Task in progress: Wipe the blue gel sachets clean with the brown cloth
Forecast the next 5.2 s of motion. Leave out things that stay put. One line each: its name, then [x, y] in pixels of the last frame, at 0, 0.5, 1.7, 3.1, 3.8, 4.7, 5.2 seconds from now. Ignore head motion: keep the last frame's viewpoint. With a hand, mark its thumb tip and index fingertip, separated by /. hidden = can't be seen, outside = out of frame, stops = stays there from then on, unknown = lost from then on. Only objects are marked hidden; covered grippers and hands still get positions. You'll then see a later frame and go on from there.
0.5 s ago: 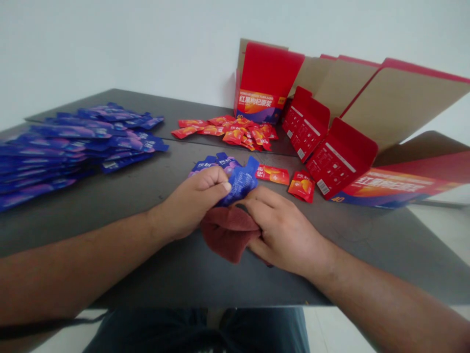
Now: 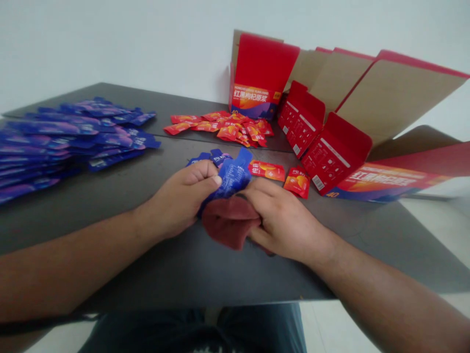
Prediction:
brown cloth: [230, 222] [244, 196] [243, 199] [245, 193] [224, 232] [273, 170] [266, 176]
blue gel sachet: [229, 182] [223, 209] hidden [223, 211] [230, 184] [175, 151] outside
right hand: [243, 216]/[238, 210] [251, 208]/[252, 205] [254, 200]/[254, 195] [250, 206]/[250, 200] [234, 226]/[226, 216] [264, 167]/[268, 162] [257, 174]/[260, 164]

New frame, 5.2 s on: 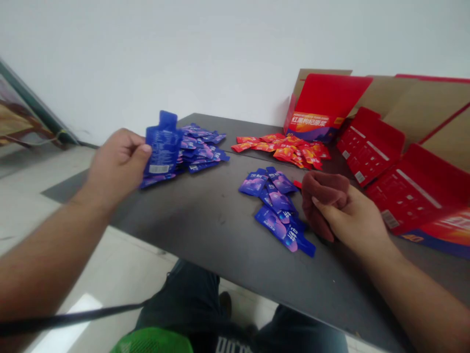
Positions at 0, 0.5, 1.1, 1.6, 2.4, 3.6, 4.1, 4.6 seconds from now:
brown cloth: [323, 199] [319, 203] [320, 201] [320, 203] hidden [330, 190] [327, 193] [322, 197]
blue gel sachet: [163, 148] [107, 176] [112, 183] [114, 177] stops
blue gel sachet: [253, 183] [253, 183] [253, 183] [253, 183] [253, 183] [257, 183] [250, 185] [278, 181]
left hand: [151, 147]/[148, 153] [90, 183]/[92, 184] [95, 193]/[107, 189] [107, 184]/[106, 179] [112, 182]/[97, 171] [266, 184]/[250, 169] [255, 180]/[247, 184] [275, 170]/[273, 173]
right hand: [314, 195]/[316, 187] [311, 199]/[313, 192] stops

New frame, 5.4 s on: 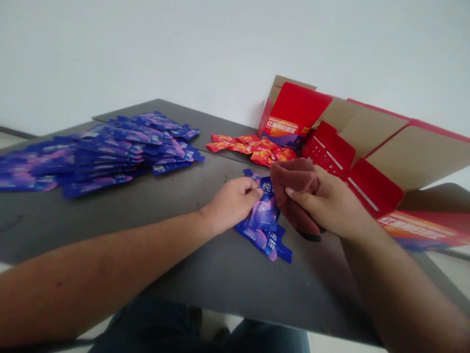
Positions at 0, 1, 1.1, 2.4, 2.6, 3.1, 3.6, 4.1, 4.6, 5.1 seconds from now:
brown cloth: [295, 191] [271, 220] [266, 230] [285, 201] [293, 192] [276, 211] [280, 205] [271, 220] [268, 224] [264, 232]
blue gel sachet: [263, 207] [267, 197] [270, 195] [261, 224] [262, 218] [258, 229] [260, 223] [267, 195] stops
left hand: [264, 191]/[257, 201] [269, 197]/[258, 201] [268, 195]/[258, 200] [270, 205]/[267, 207] [267, 202]/[259, 207] [270, 207]/[267, 206] [272, 201]/[261, 205] [269, 199]/[255, 202] [264, 195]/[253, 200] [264, 192]/[253, 198]
right hand: [285, 190]/[287, 181] [276, 218]/[269, 207] [272, 222]/[265, 210] [292, 204]/[291, 201] [295, 199]/[299, 201] [287, 210]/[286, 205] [289, 210]/[289, 207] [281, 218]/[275, 210] [278, 222]/[272, 213] [272, 227]/[265, 216]

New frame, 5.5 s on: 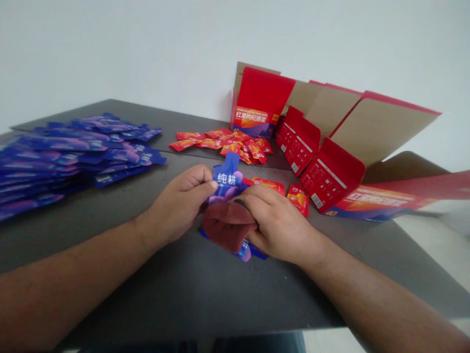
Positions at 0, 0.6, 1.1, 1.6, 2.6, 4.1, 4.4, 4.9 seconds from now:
brown cloth: [228, 225] [223, 236] [236, 210] [232, 214] [241, 200] [229, 224] [231, 218] [233, 213]
blue gel sachet: [225, 188] [224, 189] [226, 188] [228, 190] [222, 220] [229, 193] [228, 190] [228, 189]
left hand: [221, 186]/[208, 193] [220, 185]/[208, 192] [221, 188]/[210, 194] [225, 192]/[212, 199] [230, 196]/[219, 201] [226, 193]/[212, 199] [226, 192]/[213, 199] [223, 191]/[211, 196]
right hand: [235, 222]/[230, 213] [234, 227]/[227, 217] [246, 211]/[240, 203] [247, 211]/[240, 206] [252, 204]/[252, 202] [244, 218]/[238, 212] [244, 216]/[238, 210] [246, 214]/[239, 207]

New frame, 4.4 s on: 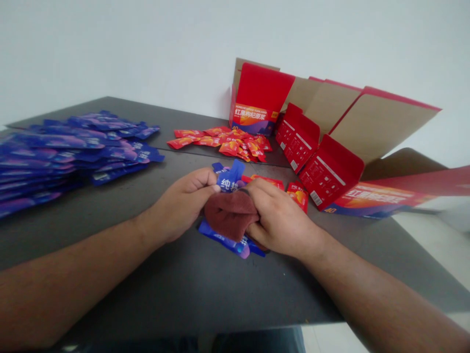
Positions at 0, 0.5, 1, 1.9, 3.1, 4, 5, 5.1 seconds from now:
brown cloth: [231, 215] [233, 209] [227, 224] [232, 213] [238, 200] [242, 195] [221, 227] [224, 223]
blue gel sachet: [228, 186] [227, 186] [227, 189] [222, 183] [219, 220] [219, 218] [222, 186] [223, 185]
left hand: [225, 189]/[212, 195] [222, 187]/[210, 192] [222, 186]/[210, 195] [217, 182]/[204, 187] [229, 195]/[221, 198] [230, 196]/[221, 197] [218, 182]/[207, 190] [219, 182]/[207, 190]
right hand: [244, 212]/[238, 206] [246, 211]/[239, 203] [239, 218]/[232, 210] [240, 215]/[235, 209] [251, 202]/[251, 200] [254, 203]/[256, 202] [231, 224]/[224, 212] [233, 221]/[226, 210]

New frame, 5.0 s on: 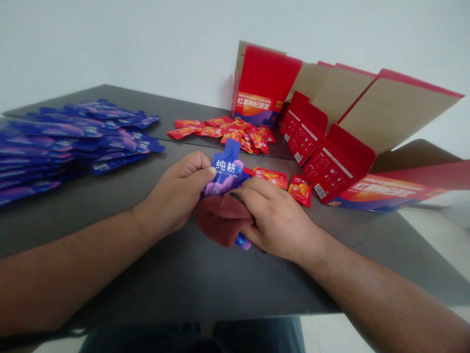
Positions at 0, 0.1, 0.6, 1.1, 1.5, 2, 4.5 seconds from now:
brown cloth: [222, 219] [225, 214] [238, 193] [241, 189] [248, 179] [235, 197] [263, 197]
blue gel sachet: [224, 176] [225, 176] [216, 209] [221, 213] [224, 206] [220, 214] hidden
left hand: [219, 172]/[208, 180] [220, 172]/[208, 180] [228, 181]/[215, 185] [233, 188]/[230, 190] [232, 186]/[223, 190] [229, 185]/[216, 187] unknown
right hand: [233, 216]/[225, 203] [235, 212]/[228, 201] [252, 196]/[250, 193] [255, 194]/[258, 192] [256, 193]/[259, 190] [250, 200]/[250, 196] [253, 206]/[248, 194]

